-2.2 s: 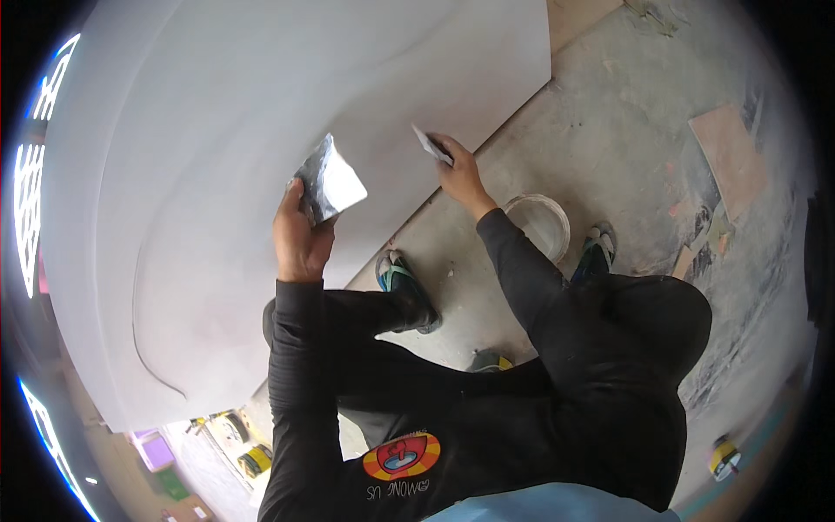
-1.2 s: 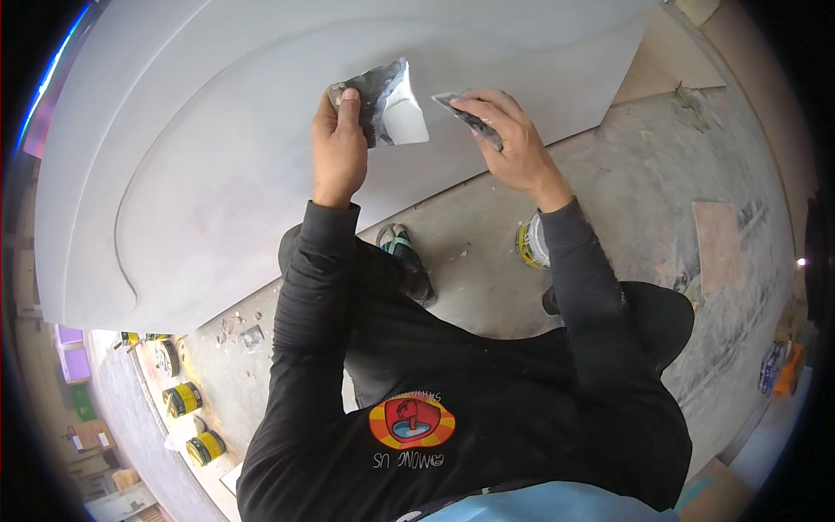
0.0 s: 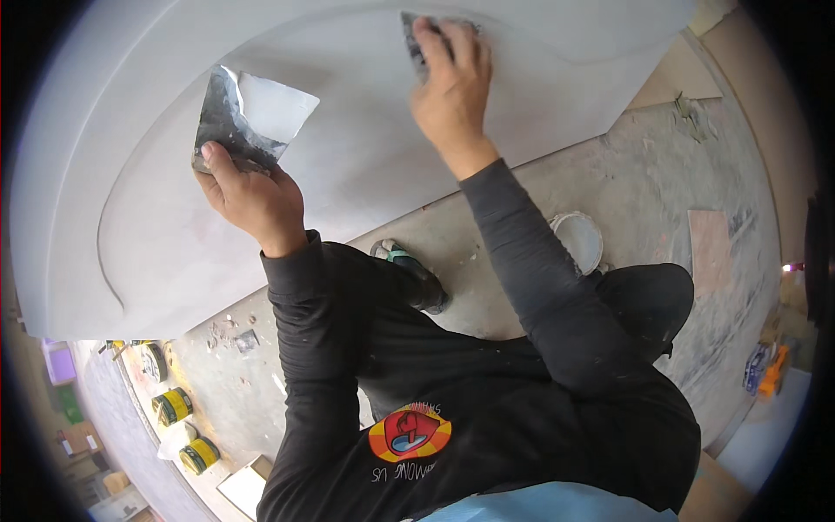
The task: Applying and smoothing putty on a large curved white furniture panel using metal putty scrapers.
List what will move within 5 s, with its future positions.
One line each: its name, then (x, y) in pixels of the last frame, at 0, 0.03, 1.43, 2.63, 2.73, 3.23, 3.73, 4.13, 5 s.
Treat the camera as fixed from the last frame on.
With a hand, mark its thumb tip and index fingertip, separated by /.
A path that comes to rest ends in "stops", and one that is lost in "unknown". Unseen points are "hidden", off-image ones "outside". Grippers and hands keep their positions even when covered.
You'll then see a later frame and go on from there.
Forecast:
wide metal putty scraper: (250, 120) (248, 121) (242, 120) (248, 115) (249, 110) (243, 117) (239, 128) (250, 118) (274, 103)
small dark metal putty scraper: (433, 42) (424, 51) (427, 121) (479, 90) (492, 63) (498, 41) (480, 45) (451, 128) (449, 85)
left hand: (203, 147)/(215, 132) (199, 149)/(212, 132) (194, 153)/(205, 132) (197, 141)/(208, 120) (200, 138)/(209, 116) (195, 144)/(202, 123) (187, 156)/(195, 134) (198, 144)/(212, 125) (216, 123)/(233, 105)
right hand: (417, 71)/(412, 33) (409, 74)/(405, 38) (424, 142)/(418, 115) (474, 115)/(471, 83) (488, 89)/(488, 54) (488, 63)/(497, 27) (470, 68)/(474, 31) (448, 156)/(440, 129) (453, 106)/(450, 80)

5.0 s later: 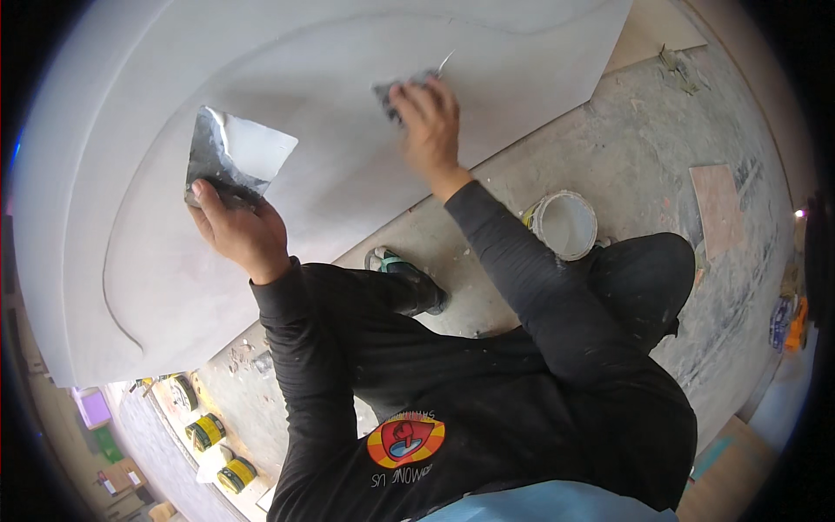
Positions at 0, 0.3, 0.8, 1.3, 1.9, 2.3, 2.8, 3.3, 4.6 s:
wide metal putty scraper: (236, 157) (344, 140) (371, 126) (300, 109) (284, 133) (297, 124) (301, 121) (297, 131) (358, 103)
small dark metal putty scraper: (404, 97) (427, 138) (455, 117) (408, 153) (475, 50) (430, 134) (493, 61) (452, 85) (439, 136)
left hand: (190, 186)/(203, 165) (302, 139)/(320, 127) (328, 113)/(343, 106) (260, 124)/(265, 114) (242, 147)/(249, 136) (249, 138)/(261, 128) (259, 130)/(265, 121) (248, 144)/(261, 136) (325, 104)/(330, 99)
right hand: (413, 115)/(403, 92) (435, 157)/(425, 123) (477, 142)/(452, 116) (426, 175)/(399, 159) (475, 72)/(473, 37) (437, 153)/(423, 131) (497, 80)/(495, 48) (455, 106)/(449, 79) (461, 159)/(439, 136)

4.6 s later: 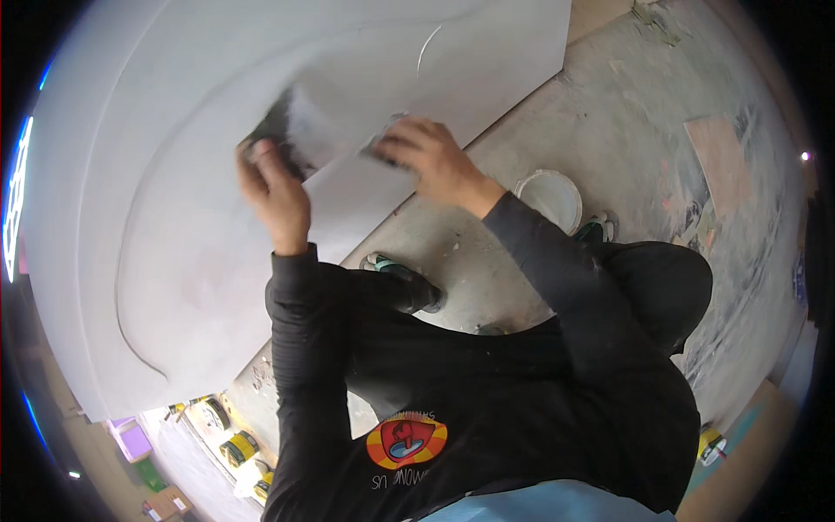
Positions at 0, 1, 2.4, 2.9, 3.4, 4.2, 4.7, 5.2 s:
wide metal putty scraper: (292, 133) (282, 149) (197, 207) (172, 249) (175, 249) (175, 249) (236, 212) (238, 207)
small dark metal putty scraper: (385, 141) (410, 112) (293, 197) (255, 103) (276, 187) (267, 98) (306, 174) (306, 152)
left hand: (261, 143)/(268, 135) (246, 161)/(256, 153) (173, 234)/(180, 218) (157, 282)/(160, 264) (159, 282)/(164, 266) (158, 282)/(162, 266) (201, 221)/(212, 204) (207, 211)/(218, 199)
right hand: (414, 158)/(383, 142) (422, 132)/(403, 109) (322, 212)/(282, 210) (273, 129)/(234, 103) (282, 205)/(264, 193) (278, 121)/(245, 98) (330, 179)/(288, 158) (336, 155)/(285, 144)

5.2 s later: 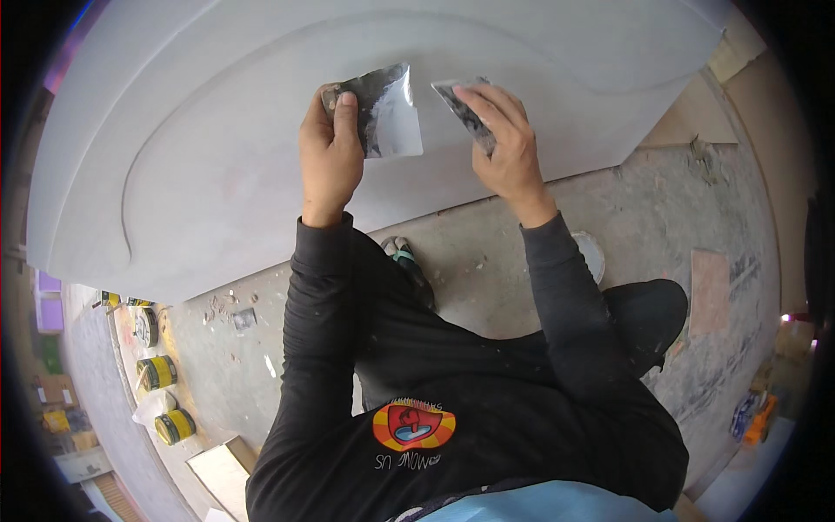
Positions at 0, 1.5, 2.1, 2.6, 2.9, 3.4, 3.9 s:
wide metal putty scraper: (378, 112) (299, 106) (347, 106) (387, 125) (377, 109) (372, 108) (355, 113)
small dark metal putty scraper: (466, 111) (446, 134) (498, 61) (444, 142) (465, 124) (519, 104) (508, 85)
left hand: (348, 94)/(358, 92) (251, 114)/(263, 103) (301, 102)/(314, 93) (350, 105)/(364, 103) (341, 96)/(358, 91) (331, 95)/(346, 90) (312, 106)/(326, 99)
right hand: (482, 129)/(460, 93) (438, 162)/(434, 133) (487, 82)/(493, 50) (456, 164)/(441, 129) (472, 147)/(459, 115) (514, 121)/(513, 86) (498, 105)/(501, 70)

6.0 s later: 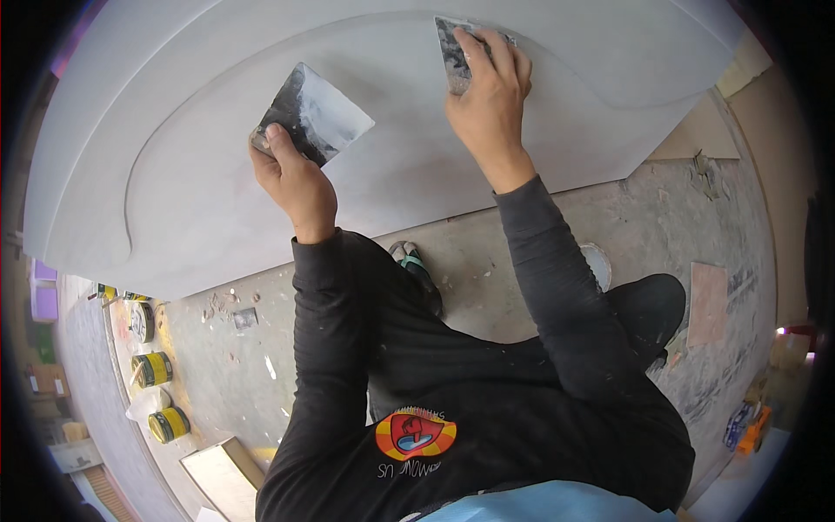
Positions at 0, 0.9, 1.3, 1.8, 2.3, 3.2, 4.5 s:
wide metal putty scraper: (313, 117) (301, 117) (297, 119) (314, 111) (336, 110) (363, 97) (348, 104)
small dark metal putty scraper: (467, 52) (483, 52) (449, 59) (496, 78) (456, 128) (467, 127) (545, 81)
left hand: (268, 129)/(281, 119) (256, 130)/(270, 119) (250, 135)/(264, 123) (268, 119)/(281, 110) (291, 111)/(305, 102) (327, 94)/(331, 89) (308, 101)/(319, 97)
right hand: (461, 82)/(458, 39) (476, 80)/(476, 42) (443, 81)/(441, 46) (496, 100)/(497, 61) (456, 152)/(451, 121) (490, 151)/(469, 122) (543, 99)/(546, 64)

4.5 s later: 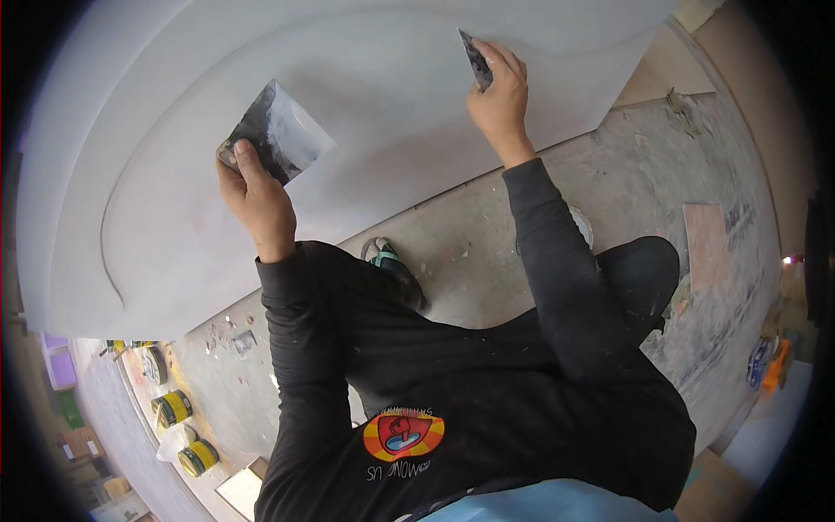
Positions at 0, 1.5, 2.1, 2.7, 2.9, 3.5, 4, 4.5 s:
wide metal putty scraper: (277, 134) (349, 133) (330, 121) (347, 149) (321, 138) (223, 171) (239, 168) (232, 171)
small dark metal putty scraper: (476, 60) (424, 136) (401, 181) (395, 155) (416, 150) (372, 89) outside outside
left hand: (238, 143)/(250, 135) (314, 117)/(327, 114) (295, 116)/(302, 110) (331, 142)/(331, 130) (294, 137)/(294, 122) (204, 184)/(198, 178) (215, 183)/(212, 175) (210, 188)/(210, 180)
right hand: (478, 79)/(473, 42) (442, 152)/(416, 113) (417, 190)/(394, 172) (395, 182)/(390, 152) (412, 163)/(408, 135) (376, 117)/(360, 88) outside outside

